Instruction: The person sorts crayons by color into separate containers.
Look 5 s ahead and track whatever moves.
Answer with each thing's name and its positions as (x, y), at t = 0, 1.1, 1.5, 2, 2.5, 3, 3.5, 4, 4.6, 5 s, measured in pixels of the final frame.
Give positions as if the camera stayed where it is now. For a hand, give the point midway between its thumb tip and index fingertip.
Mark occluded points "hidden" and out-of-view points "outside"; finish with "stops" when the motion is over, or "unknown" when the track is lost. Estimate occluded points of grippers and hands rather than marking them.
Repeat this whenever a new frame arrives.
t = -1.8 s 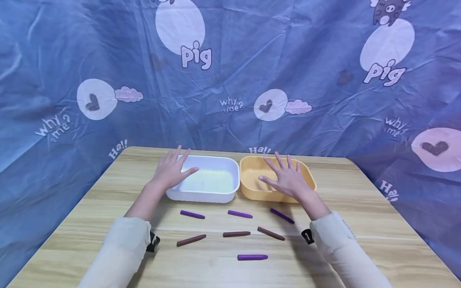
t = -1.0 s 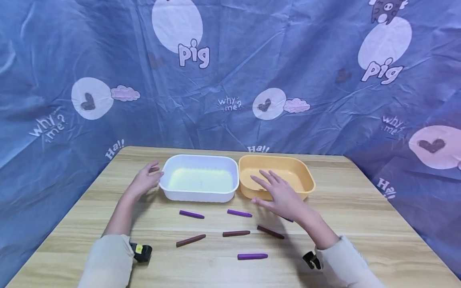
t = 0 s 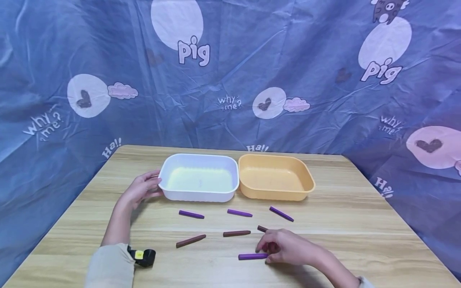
purple crayon: (253, 257) (253, 244) (249, 227) (242, 215) (233, 197) (225, 181) (214, 172) (205, 169) stops
right hand: (266, 261) (264, 246) (260, 230) (253, 216) (244, 199) (235, 184) (223, 174) (215, 171) stops

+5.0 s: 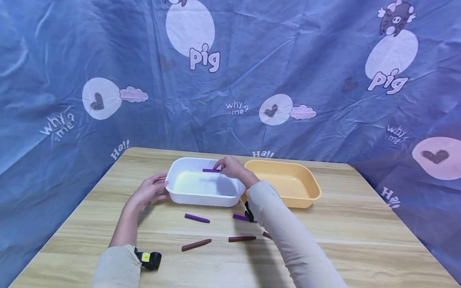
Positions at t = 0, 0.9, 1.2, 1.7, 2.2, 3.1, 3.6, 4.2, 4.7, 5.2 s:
purple crayon: (212, 170) (209, 180) stops
purple crayon: (197, 218) (197, 218) (197, 218) (197, 218) (197, 218) (197, 218) (197, 218) (198, 218) (203, 216) (206, 205)
right hand: (221, 171) (217, 180) (216, 178) (210, 186) (206, 210) (204, 220) (205, 221) (208, 221) (214, 218) (218, 207)

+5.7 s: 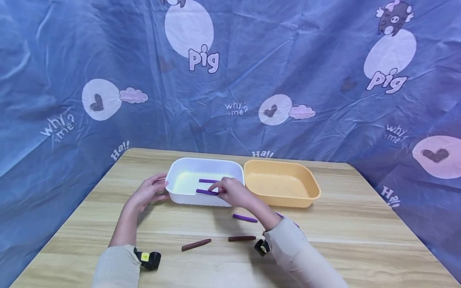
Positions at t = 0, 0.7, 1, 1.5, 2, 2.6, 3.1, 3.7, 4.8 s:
purple crayon: (208, 192) (206, 179) (206, 178) (209, 182) stops
right hand: (218, 194) (216, 180) (216, 179) (217, 183) (217, 184) (219, 182) (221, 181) (248, 204) (257, 221)

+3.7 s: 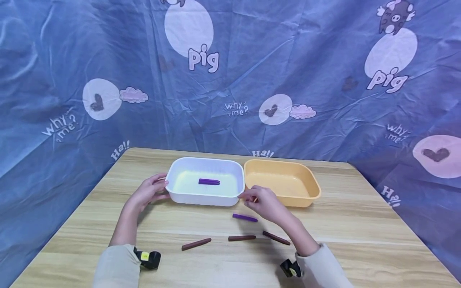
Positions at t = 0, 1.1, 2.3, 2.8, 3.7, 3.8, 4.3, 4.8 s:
purple crayon: (245, 218) (245, 218) (245, 219) (245, 217) (237, 196) (234, 192) (219, 180) (211, 180)
right hand: (247, 202) (255, 220) (255, 221) (256, 220) (248, 198) (245, 194) (229, 182) (220, 181)

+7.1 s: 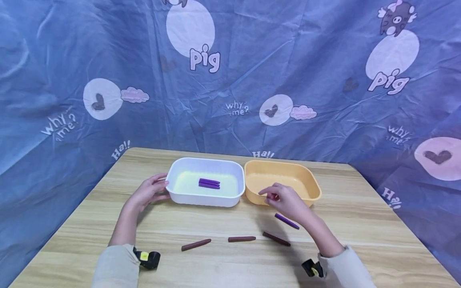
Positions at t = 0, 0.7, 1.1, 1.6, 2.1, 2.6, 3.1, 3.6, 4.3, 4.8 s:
purple crayon: (287, 221) (287, 221) (287, 220) (287, 221) (286, 220) (285, 218) (282, 214) (276, 210) (256, 198) (237, 191)
right hand: (268, 200) (296, 217) (297, 226) (297, 228) (298, 225) (297, 223) (294, 218) (288, 215) (270, 202) (248, 194)

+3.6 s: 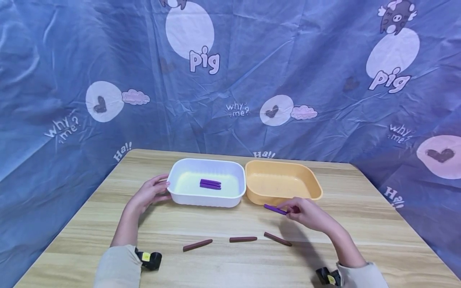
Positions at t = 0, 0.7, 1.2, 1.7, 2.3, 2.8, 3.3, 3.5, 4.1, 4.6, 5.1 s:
purple crayon: (277, 210) (257, 199) (238, 192) (225, 185) (212, 183) (208, 188) stops
left hand: (171, 180) (170, 181) (170, 181) (171, 181) (171, 181) (170, 180) (171, 180) (171, 180) (171, 181) (173, 171) (186, 198)
right hand: (289, 215) (271, 203) (249, 195) (234, 187) (221, 185) (217, 189) (218, 189) (220, 186) (271, 174) (319, 183) (325, 186)

